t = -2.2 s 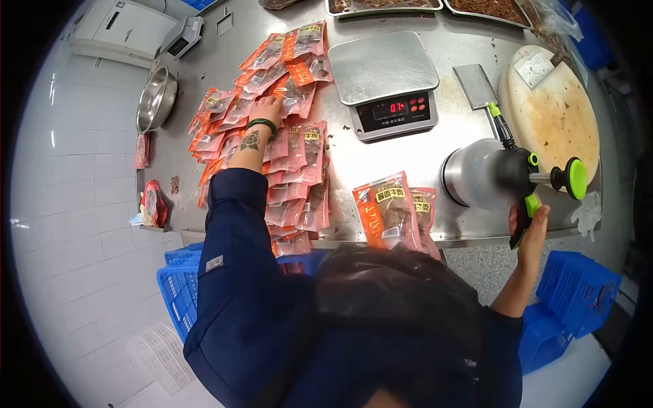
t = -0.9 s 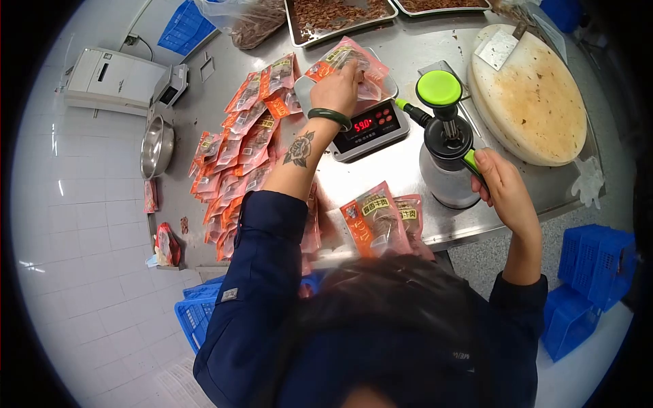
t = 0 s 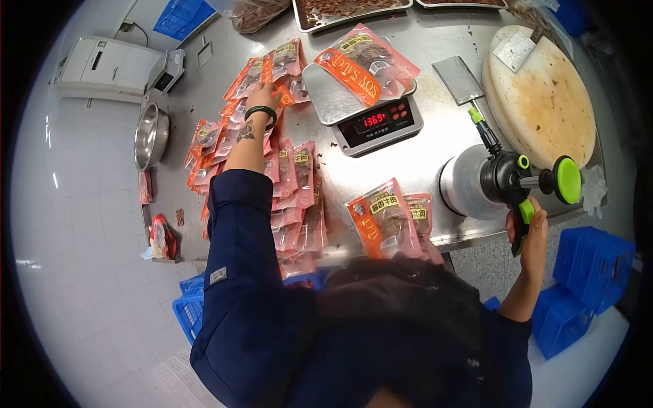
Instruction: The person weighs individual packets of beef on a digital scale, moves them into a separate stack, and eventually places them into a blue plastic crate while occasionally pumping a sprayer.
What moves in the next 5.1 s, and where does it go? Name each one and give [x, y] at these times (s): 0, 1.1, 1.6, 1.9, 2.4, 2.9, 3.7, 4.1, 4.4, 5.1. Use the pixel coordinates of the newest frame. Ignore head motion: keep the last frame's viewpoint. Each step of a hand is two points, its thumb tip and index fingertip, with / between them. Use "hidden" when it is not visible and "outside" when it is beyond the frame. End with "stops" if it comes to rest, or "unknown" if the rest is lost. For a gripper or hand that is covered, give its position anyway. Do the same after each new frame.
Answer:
pump sprayer with green and black top: [498, 180] [482, 163] [506, 191] [505, 193] [495, 190] [458, 166] [496, 192] [496, 195] [474, 180] [505, 201]
pink and orange beef packet: [367, 64] [367, 64] [367, 64] [367, 64] [367, 64] [367, 64] [367, 64] [367, 64] [403, 73] [424, 219]
pink and orange beef packet: [283, 62] [276, 152] [289, 174] [248, 132] [348, 66] [343, 63] [351, 72] [349, 64] [345, 64] [422, 200]
left hand: [279, 93]/[273, 88] [269, 170]/[268, 157] [293, 206]/[299, 192] [222, 122]/[221, 118] [346, 75]/[346, 63] [348, 82]/[348, 65] [345, 81]/[314, 57] [391, 113]/[379, 73] [383, 113]/[372, 75] [412, 246]/[424, 220]
right hand: [545, 209]/[510, 204] [517, 173]/[504, 190] [543, 222]/[516, 216] [540, 225]/[514, 217] [531, 213]/[509, 219] [488, 179]/[480, 197] [545, 227]/[509, 215] [539, 220]/[510, 216] [511, 191]/[495, 211] [550, 234]/[518, 219]

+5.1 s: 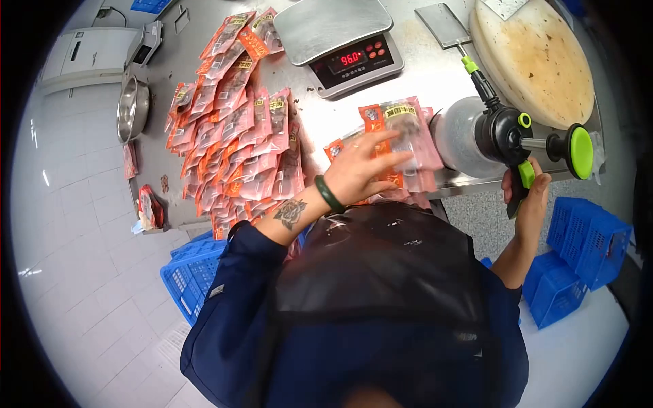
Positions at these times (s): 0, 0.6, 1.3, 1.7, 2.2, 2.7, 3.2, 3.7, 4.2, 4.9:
pump sprayer with green and black top: [495, 136] [495, 137] [496, 136] [495, 136] [493, 127] [455, 91] [497, 132] stops
pink and orange beef packet: [403, 153] [401, 181] [401, 181] [401, 181] [401, 181] [401, 181] [401, 181] [401, 181] hidden hidden
pink and orange beef packet: [342, 150] [333, 166] [326, 8] [323, 10] [324, 8] [330, 3] [338, 7] [328, 43] [355, 158] [355, 158]
pink and orange beef packet: hidden hidden hidden hidden hidden hidden hidden hidden [222, 130] outside
left hand: [391, 185]/[402, 153] [312, 154]/[308, 150] [328, 13]/[307, 1] [301, 12]/outside [328, 19]/[324, 6] [347, 2]/[332, 0] outside [313, 50]/[318, 35] [219, 141]/[215, 127] [293, 6]/outside
right hand: [550, 175]/[512, 159] [549, 177]/[513, 157] [540, 174]/[514, 154] [547, 174]/[512, 161] [544, 161]/[513, 150] [494, 102]/[485, 128] [551, 169]/[515, 154] [552, 169]/[516, 151] [558, 164]/[525, 146] [550, 165]/[517, 154]

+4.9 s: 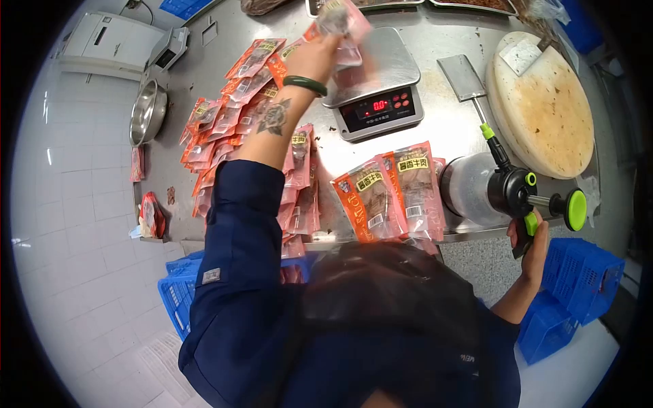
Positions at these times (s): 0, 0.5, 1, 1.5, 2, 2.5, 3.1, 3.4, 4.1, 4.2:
pump sprayer with green and black top: [500, 190] [485, 155] [479, 155] [495, 187] [497, 193] [471, 165] [470, 149] [482, 157] [501, 187] [499, 185]
pink and orange beef packet: [338, 28] [379, 48] [375, 53] [391, 59] [391, 59] [391, 59] [391, 59] [391, 59] [396, 60] [402, 125]
pink and orange beef packet: hidden hidden [272, 150] [267, 151] [251, 60] [359, 54] [355, 51] [363, 54] [350, 58] [365, 119]
left hand: [333, 48]/[338, 40] [383, 55]/[382, 47] [394, 60]/[380, 38] [272, 173]/[266, 154] [229, 62]/[224, 57] [355, 58]/[353, 44] [358, 64]/[355, 46] [365, 63]/[336, 33] [370, 89]/[366, 87] [383, 168]/[384, 154]
right hand: [546, 220]/[519, 209] [520, 168]/[507, 191] [515, 167]/[501, 190] [544, 216]/[514, 208] [541, 226]/[514, 210] [505, 184]/[495, 200] [504, 164]/[496, 188] [531, 182]/[499, 185] [545, 218]/[513, 209] [547, 218]/[516, 206]

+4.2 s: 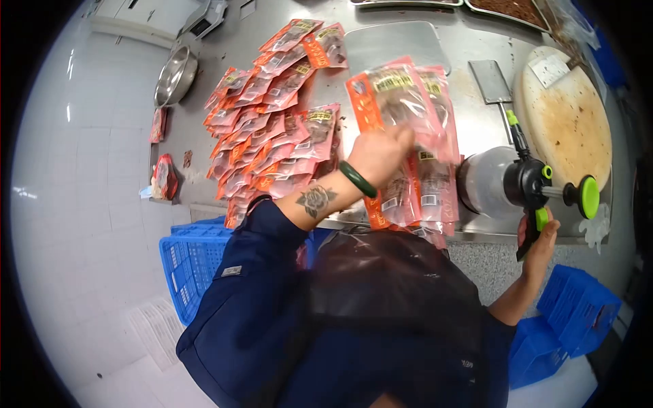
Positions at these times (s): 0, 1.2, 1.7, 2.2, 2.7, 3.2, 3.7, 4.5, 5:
pump sprayer with green and black top: [516, 183] [519, 187] [516, 187] [506, 152] [496, 136] [514, 178] [515, 187] [518, 161] [490, 137]
pink and orange beef packet: [428, 112] [435, 162] stops
pink and orange beef packet: [393, 102] [400, 172] stops
pink and orange beef packet: hidden [271, 121] [303, 36] [404, 36] [404, 37] [413, 42] stops
pink and orange beef packet: hidden hidden hidden hidden hidden [261, 131] [243, 116] [320, 19] [382, 39]
left hand: [406, 145]/[409, 132] [277, 119]/[274, 106] [276, 12]/[277, 8] [421, 36]/[420, 28] [415, 41]/[415, 31] [273, 135]/[266, 119] [240, 112]/[236, 113] [304, 3]/outside [390, 43]/[388, 31]
right hand: [560, 221]/[530, 208] [563, 223]/[542, 207] [556, 223]/[538, 207] [541, 173]/[524, 190] [527, 152]/[515, 175] [557, 213]/[532, 198] [555, 222]/[534, 205] [564, 187]/[535, 193] [521, 155]/[511, 174]

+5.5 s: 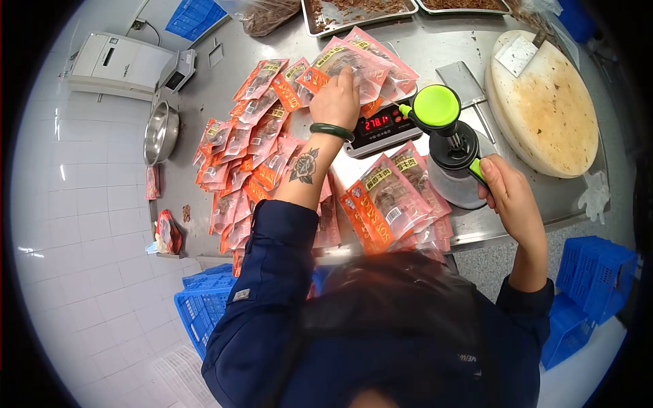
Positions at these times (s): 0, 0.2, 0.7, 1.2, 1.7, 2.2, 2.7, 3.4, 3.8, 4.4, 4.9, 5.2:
pump sprayer with green and black top: [454, 149] [457, 151] [503, 184] [500, 184] [503, 184] [500, 185] [476, 155] [472, 160] [493, 180] stops
pink and orange beef packet: [385, 64] [385, 64] [385, 67] [419, 177] [422, 190] stops
pink and orange beef packet: [347, 70] [347, 71] [345, 74] [396, 177] [386, 185] stops
pink and orange beef packet: hidden hidden hidden hidden [263, 163] [333, 70] [366, 63] [377, 71] stops
pink and orange beef packet: hidden hidden hidden hidden hidden hidden hidden hidden [263, 181] [256, 176] [246, 132] [330, 73]
left hand: [357, 83]/[346, 69] [364, 83]/[342, 61] [385, 106]/[372, 87] [397, 228]/[402, 198] [266, 166]/[265, 160] [318, 76]/[319, 67] [372, 70]/[370, 59] [322, 82]/[295, 57] [262, 198]/[258, 186] [254, 186]/[253, 184] [209, 115]/[209, 112] [321, 79]/[323, 68]
right hand: [486, 161]/[484, 182] [490, 162]/[486, 182] [551, 211]/[517, 203] [549, 212]/[520, 201] [551, 211]/[527, 195] [547, 212]/[521, 199] [507, 164]/[499, 183] [519, 169]/[501, 187] [543, 203]/[516, 202] [545, 213]/[520, 205] [540, 214]/[520, 200] [541, 207]/[516, 205]

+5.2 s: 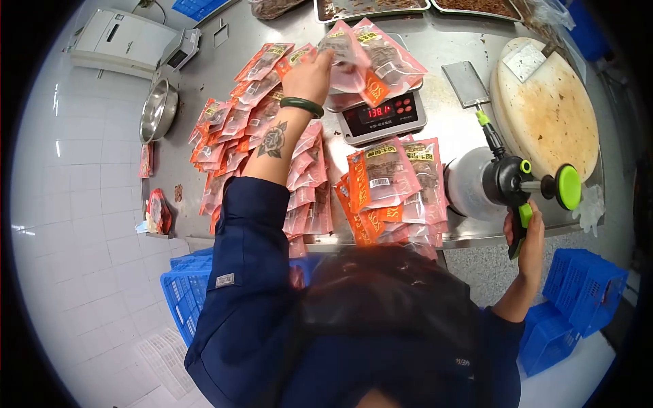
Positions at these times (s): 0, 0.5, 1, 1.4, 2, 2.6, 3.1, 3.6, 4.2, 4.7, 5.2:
pump sprayer with green and black top: [497, 181] [459, 148] [460, 146] [500, 181] [472, 156] [492, 171] [478, 156] [484, 162] [461, 143] [497, 181] [499, 185]
pink and orange beef packet: [388, 61] [388, 61] [388, 61] [388, 61] [388, 61] [388, 61] [388, 61] [388, 61] [388, 61] [392, 59] [391, 177]
pink and orange beef packet: [337, 57] [349, 57] [353, 59] [352, 66] [352, 66] [352, 66] [352, 66] [352, 66] [352, 66] [347, 68] [403, 156]
left hand: [327, 62]/[330, 52] [352, 69]/[350, 54] [365, 72]/[350, 48] [334, 66]/[306, 47] [346, 84]/[325, 78] [314, 98]/[299, 97] [311, 107]/[297, 109] [314, 109]/[302, 111] [329, 109]/[315, 110] [371, 93]/[374, 85] [302, 158]/[283, 139]
right hand: [539, 209]/[513, 205] [490, 160]/[489, 184] [493, 157]/[487, 179] [551, 215]/[515, 207] [503, 167]/[495, 189] [539, 192]/[509, 191] [522, 171]/[499, 184] [526, 177]/[503, 188] [501, 150]/[489, 172] [548, 216]/[516, 204] [548, 218]/[519, 204]

